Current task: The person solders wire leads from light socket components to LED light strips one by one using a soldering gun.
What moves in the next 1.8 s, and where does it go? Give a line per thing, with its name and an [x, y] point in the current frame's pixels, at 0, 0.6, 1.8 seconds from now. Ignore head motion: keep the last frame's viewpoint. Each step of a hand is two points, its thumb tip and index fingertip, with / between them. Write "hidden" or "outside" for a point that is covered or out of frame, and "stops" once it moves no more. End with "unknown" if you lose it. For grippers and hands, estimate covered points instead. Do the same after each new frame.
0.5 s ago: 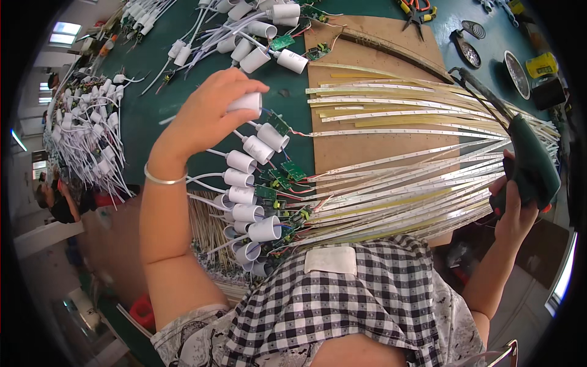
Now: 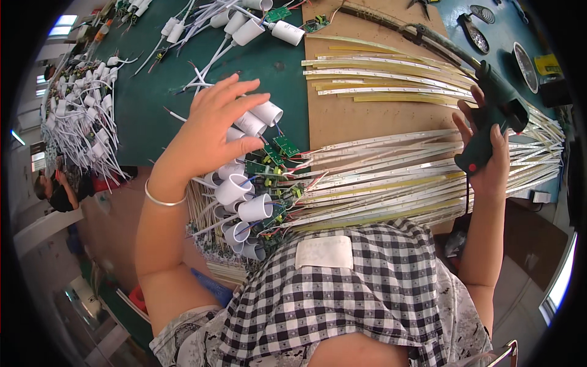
dark green soldering gun: [492, 103] [498, 135] [529, 151]
white light socket with wires and circuit board: [266, 112] [273, 147] hidden
white LED strip with soldered leads: [404, 137] [415, 163] hidden
bare white LED strip: [417, 91] [417, 91] [456, 114]
left hand: [257, 142]/[258, 98] [263, 152]/[271, 126] [348, 115]/[342, 105]
right hand: [496, 122]/[488, 89] [495, 157]/[491, 127] [525, 171]/[518, 137]

